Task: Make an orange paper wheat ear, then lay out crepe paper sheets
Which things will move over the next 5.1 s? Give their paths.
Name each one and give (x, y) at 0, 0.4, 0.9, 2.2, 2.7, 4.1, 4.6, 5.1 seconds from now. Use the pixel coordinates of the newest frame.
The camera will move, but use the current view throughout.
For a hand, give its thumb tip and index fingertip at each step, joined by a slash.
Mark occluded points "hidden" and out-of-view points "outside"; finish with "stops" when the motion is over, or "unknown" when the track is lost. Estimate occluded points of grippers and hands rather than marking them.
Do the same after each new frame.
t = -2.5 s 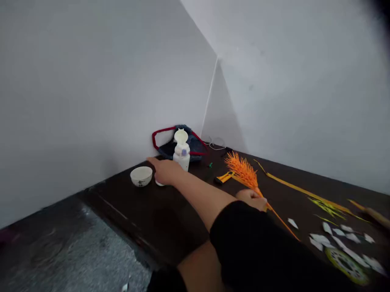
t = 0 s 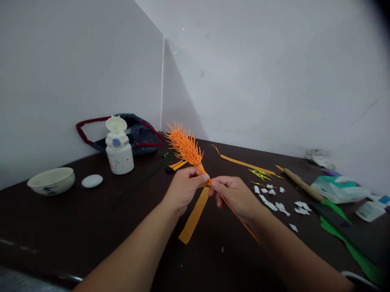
orange paper wheat ear: (187, 149) (188, 152) (187, 153) (190, 147) (189, 145) (190, 140) (187, 139) (191, 137)
left hand: (210, 176)/(208, 182) (212, 178)/(209, 186) (213, 179)/(211, 185) (214, 177)/(212, 181) (214, 175)/(213, 178) (211, 173)/(212, 173) stops
right hand: (211, 182)/(210, 194) (214, 185)/(213, 193) (214, 186)/(217, 191) (212, 185)/(217, 185) (213, 183)/(215, 188) (212, 180)/(211, 186) (207, 181)/(206, 186) (209, 180)/(207, 186)

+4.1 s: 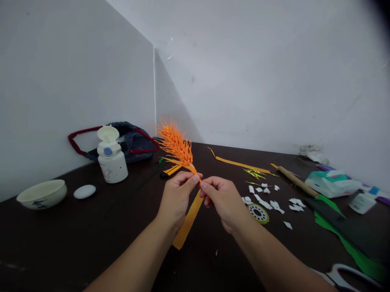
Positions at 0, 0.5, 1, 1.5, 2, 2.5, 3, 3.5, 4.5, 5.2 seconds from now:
orange paper wheat ear: (178, 146) (174, 145) (178, 143) (162, 144) (168, 146) (175, 144) (165, 145) (174, 145) (174, 146) (171, 147)
left hand: (199, 177)/(201, 176) (194, 175)/(199, 178) (197, 176)/(202, 176) (192, 176)/(196, 180) (195, 178)/(196, 188) (199, 180)/(201, 191) (191, 174)/(197, 181) (195, 175)/(204, 176) (193, 174)/(201, 177) (193, 174)/(201, 176)
right hand: (200, 183)/(200, 190) (196, 185)/(195, 190) (197, 184)/(196, 190) (199, 184)/(194, 179) (195, 177)/(194, 179) (197, 175)/(204, 177) (201, 176)/(199, 181) (199, 183)/(198, 196) (196, 191)/(197, 198) (196, 189)/(198, 194)

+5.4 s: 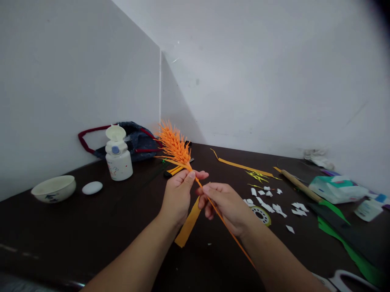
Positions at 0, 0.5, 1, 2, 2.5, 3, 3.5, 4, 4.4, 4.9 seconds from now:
orange paper wheat ear: (175, 147) (165, 153) (172, 146) (167, 117) (239, 238) (255, 262) (139, 190) (154, 196) (191, 195) (246, 225)
yellow tape roll: (260, 216) (260, 216) (260, 216) (260, 216) (260, 216) (260, 216) (260, 216) (260, 216) (259, 217) outside
wide pointed orange paper strip: (190, 220) (190, 220) (190, 220) (190, 220) (190, 220) (190, 220) (198, 225) (218, 252) stops
left hand: (195, 172)/(202, 176) (191, 170)/(197, 174) (195, 172)/(201, 174) (185, 160)/(187, 168) outside outside (151, 261)/(155, 268) (172, 265)/(175, 263) (209, 267)/(213, 269) outside
right hand: (201, 189)/(197, 197) (206, 189)/(202, 192) (196, 174)/(195, 189) (189, 235)/(180, 235) (359, 261)/(311, 262) (303, 255)/(305, 276) (205, 246)/(198, 228) (251, 257)/(238, 244) (259, 218)/(260, 214) unknown

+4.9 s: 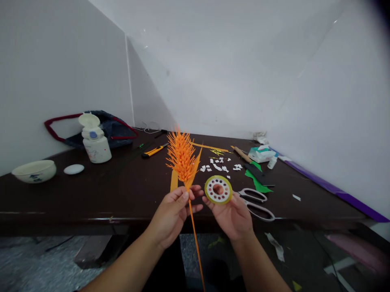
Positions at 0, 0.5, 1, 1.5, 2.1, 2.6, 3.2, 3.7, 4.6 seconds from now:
orange paper wheat ear: (182, 157) (201, 162) (172, 158) (156, 159) (150, 160) (159, 160) (147, 156) (145, 154) (152, 153)
yellow tape roll: (218, 191) (210, 206) (189, 202) (176, 202) (173, 201) (174, 204) (173, 202) (172, 199) (173, 196)
left hand: (190, 192)/(191, 200) (194, 200)/(195, 207) (181, 197)/(182, 204) (168, 198)/(170, 203) (166, 197)/(168, 203) (167, 198)/(169, 204) (166, 194)/(167, 199) (164, 191)/(166, 197) (165, 188)/(168, 193)
right hand: (230, 197)/(222, 189) (222, 193)/(213, 200) (196, 212)/(195, 201) (183, 210)/(182, 210) (176, 214)/(180, 207) (180, 209)/(178, 211) (177, 217)/(177, 218) (180, 205)/(176, 203) (181, 207)/(178, 205)

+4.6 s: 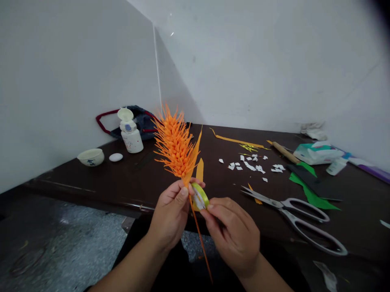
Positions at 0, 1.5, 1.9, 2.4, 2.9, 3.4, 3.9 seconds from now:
orange paper wheat ear: (176, 146) (176, 148) (169, 150) (173, 149) stops

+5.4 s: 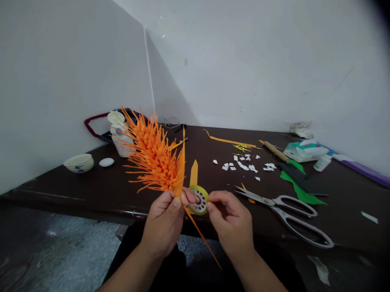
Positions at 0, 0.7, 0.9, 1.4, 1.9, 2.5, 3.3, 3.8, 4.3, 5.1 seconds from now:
orange paper wheat ear: (153, 155) (145, 158) (145, 158) (157, 155) (168, 155) (172, 156) (184, 154) (183, 152) (180, 149) (161, 157)
yellow tape roll: (198, 200) (195, 207) (196, 207) (198, 202) (202, 203) (206, 207) (205, 210) (201, 202) (226, 206) (197, 212)
left hand: (184, 199)/(189, 206) (180, 204)/(186, 216) (180, 203)/(187, 217) (184, 198)/(191, 211) (191, 198)/(198, 210) (194, 204)/(201, 217) (195, 201)/(200, 214) (195, 194)/(198, 203) (194, 188)/(197, 192) (196, 190)/(200, 195)
right hand: (211, 205)/(209, 203) (206, 221)/(202, 215) (206, 221)/(202, 225) (207, 214)/(206, 216) (210, 216)/(210, 211) (214, 219)/(215, 222) (217, 214)/(214, 211) (220, 210)/(218, 216) (230, 192)/(228, 195) (204, 191)/(202, 196)

